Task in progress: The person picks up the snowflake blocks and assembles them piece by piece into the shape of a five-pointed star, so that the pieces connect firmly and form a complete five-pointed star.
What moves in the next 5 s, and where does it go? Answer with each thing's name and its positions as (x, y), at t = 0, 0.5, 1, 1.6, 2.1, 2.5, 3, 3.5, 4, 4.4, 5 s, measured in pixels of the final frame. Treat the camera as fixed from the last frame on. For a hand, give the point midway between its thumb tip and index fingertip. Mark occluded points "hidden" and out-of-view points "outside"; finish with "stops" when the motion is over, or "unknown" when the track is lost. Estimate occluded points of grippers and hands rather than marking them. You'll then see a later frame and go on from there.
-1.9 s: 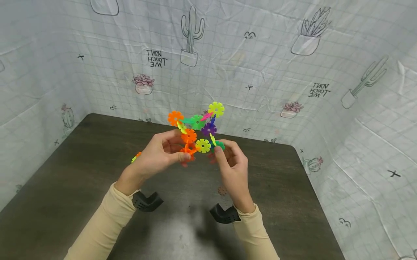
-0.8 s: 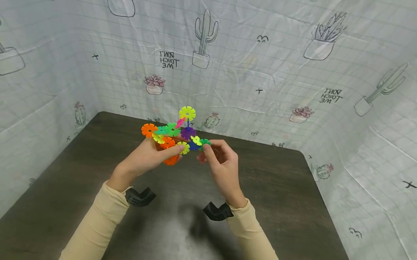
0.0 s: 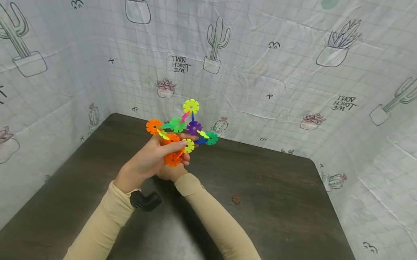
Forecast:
large multicolored snowflake block assembly: (181, 133) (190, 133) (205, 136) (215, 137) (217, 136) (219, 137) (220, 139) (220, 139) (218, 140) (217, 138) (216, 137)
small orange and yellow snowflake block segment: hidden (183, 168) (232, 167) (239, 162) (241, 157) (241, 158) (242, 160) (241, 160) (239, 160) (238, 158) (237, 157)
left hand: (197, 139) (205, 140) (218, 143) (228, 144) (232, 144) (233, 145) (234, 149) (234, 149) (227, 154) stops

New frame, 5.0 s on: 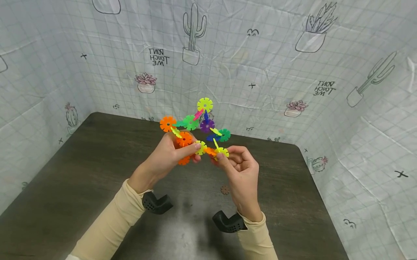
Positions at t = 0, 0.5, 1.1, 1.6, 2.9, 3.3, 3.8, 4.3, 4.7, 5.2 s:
large multicolored snowflake block assembly: (195, 131) (196, 133) (194, 137) (195, 140) (196, 140) (197, 137) (207, 126) (205, 123) (201, 126) (195, 128)
small orange and yellow snowflake block segment: (217, 151) (217, 154) (215, 156) (213, 160) (209, 166) (206, 156) (207, 147) (202, 141) (196, 146) (189, 145)
left hand: (207, 147) (208, 149) (208, 155) (208, 157) (204, 157) (203, 153) (201, 133) (216, 139) (212, 146) (207, 146)
right hand: (228, 153) (228, 156) (226, 158) (223, 164) (225, 147) (226, 150) (229, 147) (225, 144) (222, 153) (229, 184)

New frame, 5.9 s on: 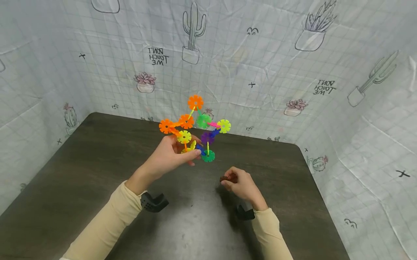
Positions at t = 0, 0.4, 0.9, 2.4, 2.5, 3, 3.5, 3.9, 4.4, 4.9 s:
large multicolored snowflake block assembly: (197, 129) (202, 128) (204, 125) (210, 124) (210, 124) (211, 126) (209, 120) (208, 120) (208, 121) (207, 125)
small orange and yellow snowflake block segment: (190, 147) (195, 148) (195, 145) (200, 149) (201, 149) (200, 148) (189, 141) (192, 150) (191, 151) (190, 154)
brown snowflake block: (223, 180) (214, 162) (214, 154) (212, 144) (212, 144) (210, 143) (208, 138) (208, 138) (207, 140) (205, 143)
left hand: (207, 147) (213, 147) (210, 142) (213, 151) (213, 152) (214, 150) (211, 139) (211, 139) (209, 141) (208, 146)
right hand: (230, 180) (224, 160) (223, 152) (220, 145) (220, 145) (220, 147) (226, 149) (229, 151) (235, 151) (231, 150)

